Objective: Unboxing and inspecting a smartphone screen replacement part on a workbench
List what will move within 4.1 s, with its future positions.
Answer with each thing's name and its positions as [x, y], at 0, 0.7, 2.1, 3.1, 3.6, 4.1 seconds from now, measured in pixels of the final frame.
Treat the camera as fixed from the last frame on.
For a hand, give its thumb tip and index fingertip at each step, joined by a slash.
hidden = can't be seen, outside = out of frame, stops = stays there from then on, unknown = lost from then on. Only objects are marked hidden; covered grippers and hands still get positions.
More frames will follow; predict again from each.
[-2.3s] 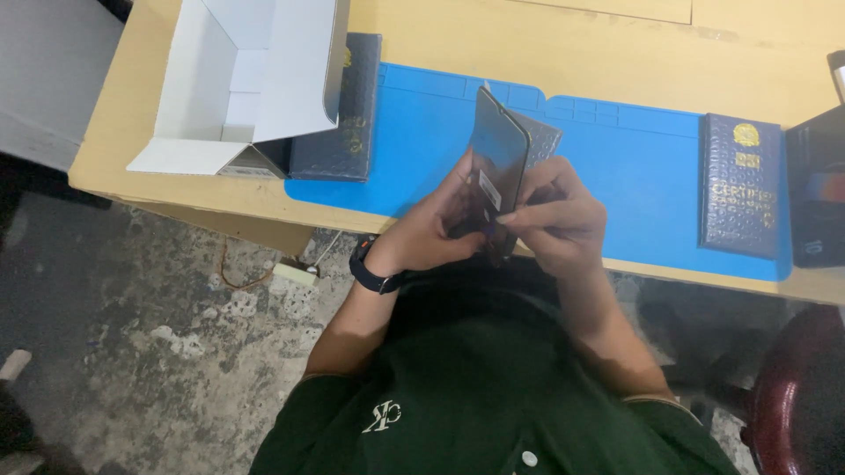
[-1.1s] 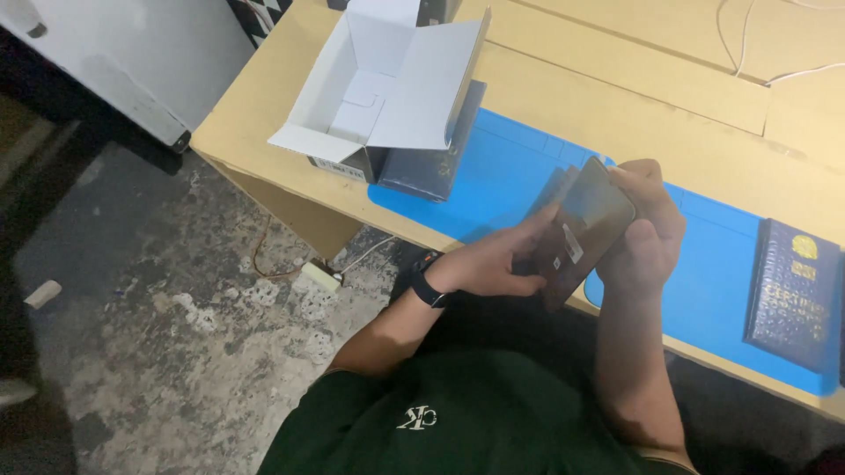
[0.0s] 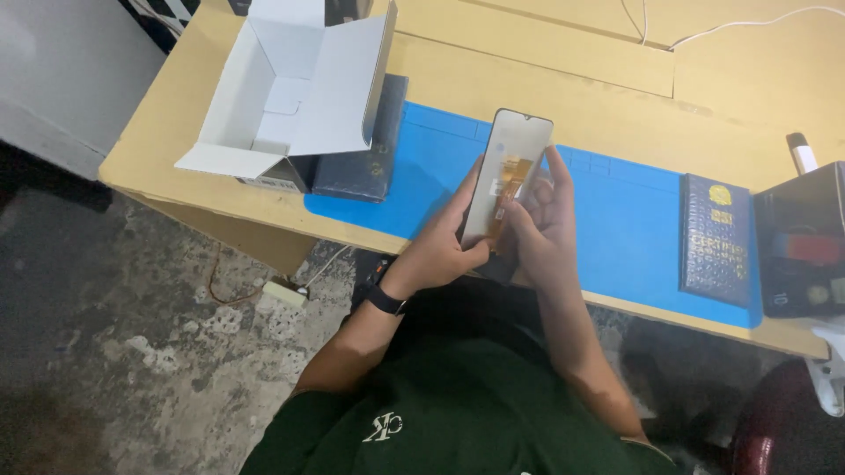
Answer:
phone screen panel: [508, 181] [525, 187] [523, 192] [544, 191] [524, 179] [519, 179]
left hand: [493, 243]/[489, 154] [509, 263]/[531, 213] [517, 277]/[534, 268] [521, 275]/[536, 270] [508, 271]/[520, 263] [505, 268]/[517, 264]
right hand: [509, 202]/[554, 148] [527, 206]/[542, 160] [527, 212]/[536, 154] [544, 211]/[554, 155] [524, 197]/[538, 145] [521, 202]/[531, 146]

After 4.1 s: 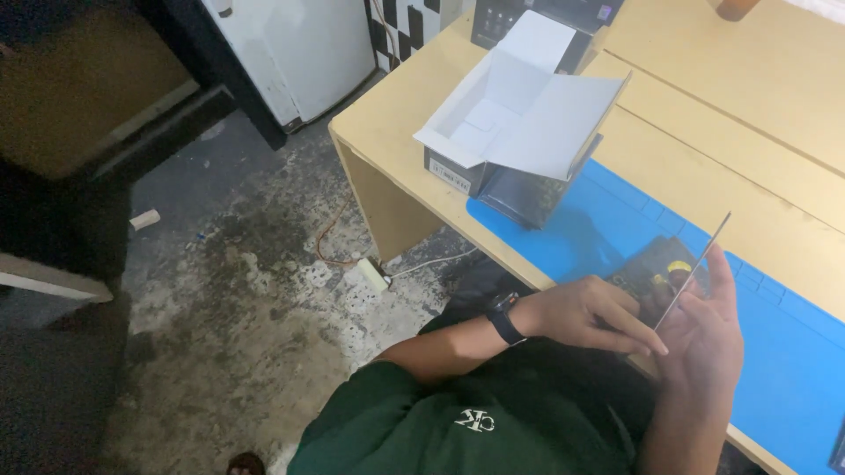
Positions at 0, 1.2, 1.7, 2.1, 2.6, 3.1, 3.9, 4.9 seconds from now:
phone screen panel: [691, 273] [692, 274] [683, 296] [685, 311] [680, 319] [683, 290] [698, 260] [678, 268]
left hand: [639, 350]/[659, 352] [644, 343]/[664, 346] [687, 298]/[702, 296] [717, 265]/[746, 262] [722, 256]/[754, 240] [691, 294]/[716, 294] [676, 334]/[678, 228] [646, 332]/[673, 255]
right hand: [680, 296]/[710, 248] [677, 296]/[711, 244] [677, 304]/[709, 243] [671, 312]/[705, 246] [667, 319]/[705, 250] [675, 303]/[718, 260] [691, 292]/[762, 260] [672, 311]/[680, 317]

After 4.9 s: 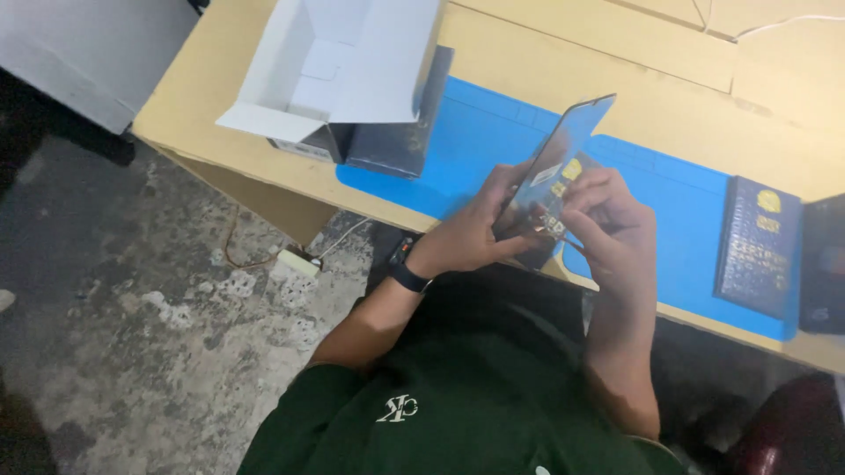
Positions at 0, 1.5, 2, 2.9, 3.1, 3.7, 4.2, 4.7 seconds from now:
phone screen panel: [552, 169] [530, 148] [532, 151] [682, 179] [698, 203] stops
dark blue bubble pouch: [553, 211] [553, 211] [553, 211] [553, 195] [556, 199] [539, 193] [527, 203] [524, 205]
left hand: [542, 243]/[543, 158] [527, 209]/[525, 153] [530, 214]/[527, 156] [556, 262]/[592, 185] [542, 285]/[565, 210] [469, 168]/[501, 158] [557, 246]/[551, 228] [562, 250]/[589, 226]
right hand: [560, 212]/[568, 215] [532, 174]/[548, 125] [539, 177]/[540, 149] [647, 210]/[657, 179] [669, 229]/[678, 201] [673, 229]/[685, 203] stops

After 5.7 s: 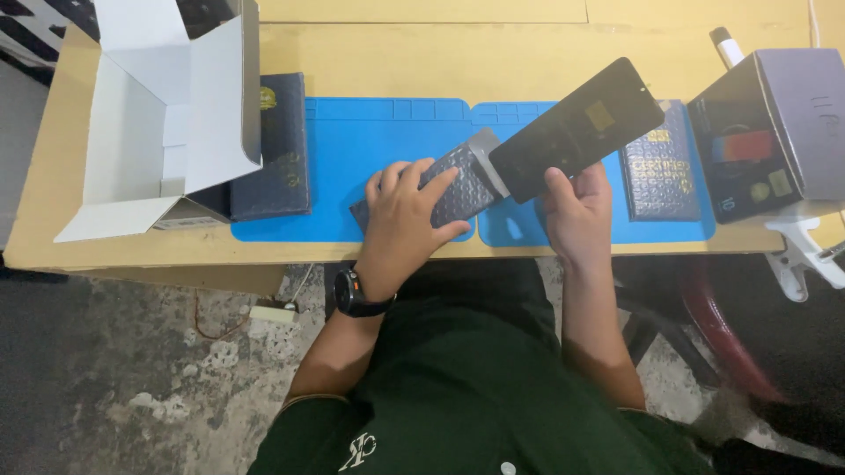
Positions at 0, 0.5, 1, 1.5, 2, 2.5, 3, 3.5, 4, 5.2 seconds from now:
phone screen panel: [576, 131] [592, 138] [555, 164] [524, 186] hidden hidden hidden hidden hidden hidden
dark blue bubble pouch: [429, 197] [445, 203] [455, 209] [455, 209] [469, 197] [463, 230] [465, 248] [479, 251] [466, 232] [670, 149]
left hand: [463, 224]/[454, 172] [476, 238]/[471, 163] [490, 239]/[477, 166] [489, 245]/[475, 172] [501, 230]/[480, 155] [461, 213]/[446, 161] [466, 227]/[468, 191] [472, 236]/[474, 202] [446, 224]/[421, 222] [473, 237]/[465, 231]
right hand: [551, 172]/[561, 131] [564, 176]/[581, 136] [562, 184]/[552, 156] [595, 201]/[583, 146] [512, 209]/[567, 131] [514, 198]/[504, 181] [505, 199]/[498, 193] [495, 212]/[511, 155] [490, 273]/[462, 233] [620, 173]/[661, 136]

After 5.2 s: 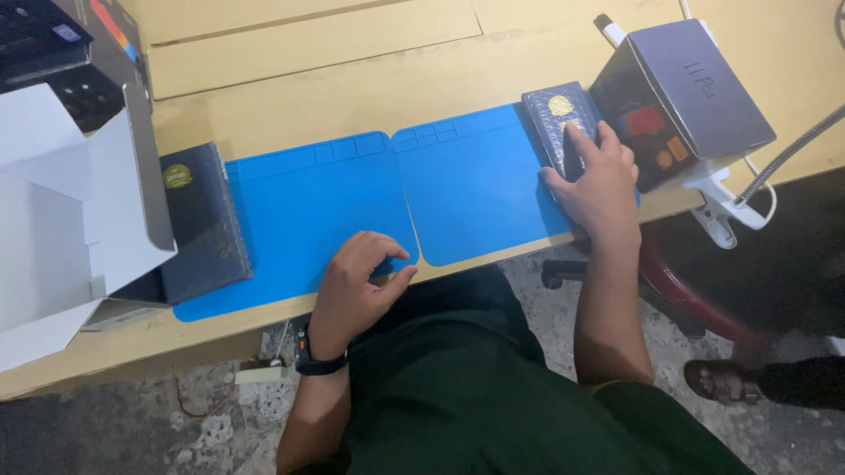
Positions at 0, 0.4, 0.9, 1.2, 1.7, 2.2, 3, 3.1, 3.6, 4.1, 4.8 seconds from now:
dark blue bubble pouch: [570, 145] [569, 173] stops
dark blue bubble pouch: [201, 222] [201, 222] [201, 222] [170, 257] [248, 287] [398, 260] [377, 249] [374, 251] [377, 242] [379, 239] [384, 249]
left hand: [416, 267]/[407, 263] [398, 277]/[391, 270] [268, 270]/[250, 230] [244, 279]/[231, 246] [280, 323]/[287, 313] [334, 264]/[340, 238] [346, 254]/[328, 214] [345, 254]/[327, 215] [352, 249]/[329, 210] [350, 251]/[331, 217] [346, 255]/[328, 226]
right hand: [542, 171]/[569, 129] [510, 204]/[517, 173] [484, 234]/[475, 228] [458, 225]/[451, 220] [454, 232]/[449, 225] [465, 239]/[455, 227] [447, 247]/[438, 198] [444, 249]/[437, 203] [452, 224]/[456, 218] [486, 190]/[489, 199] [485, 210]/[487, 214]

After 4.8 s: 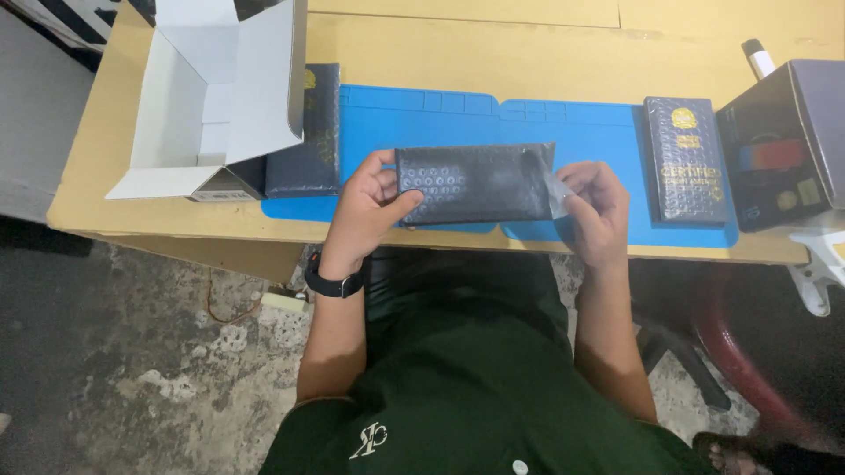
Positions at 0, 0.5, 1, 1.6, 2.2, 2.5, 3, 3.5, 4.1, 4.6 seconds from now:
dark blue bubble pouch: [474, 185] [484, 196] [487, 191] [462, 177] [478, 184] [477, 183] [478, 191] [477, 197] [469, 174] [432, 167]
phone screen panel: hidden hidden hidden hidden hidden hidden hidden hidden [646, 208] [639, 176]
left hand: [420, 192]/[412, 159] [423, 211]/[418, 175] [432, 205]/[423, 171] [415, 190]/[402, 156] [417, 203]/[405, 162] [409, 194]/[391, 138] [452, 231]/[412, 135] [439, 211]/[416, 150] [432, 207]/[395, 131] [396, 188]/[324, 133]
right hand: [566, 191]/[567, 195] [525, 197]/[564, 187] [568, 170]/[576, 183] [673, 166]/[618, 162] [559, 179]/[562, 175] [554, 185]/[553, 185] [542, 205]/[535, 200] [539, 209]/[537, 213] [709, 210]/[715, 221] [703, 188]/[691, 160]

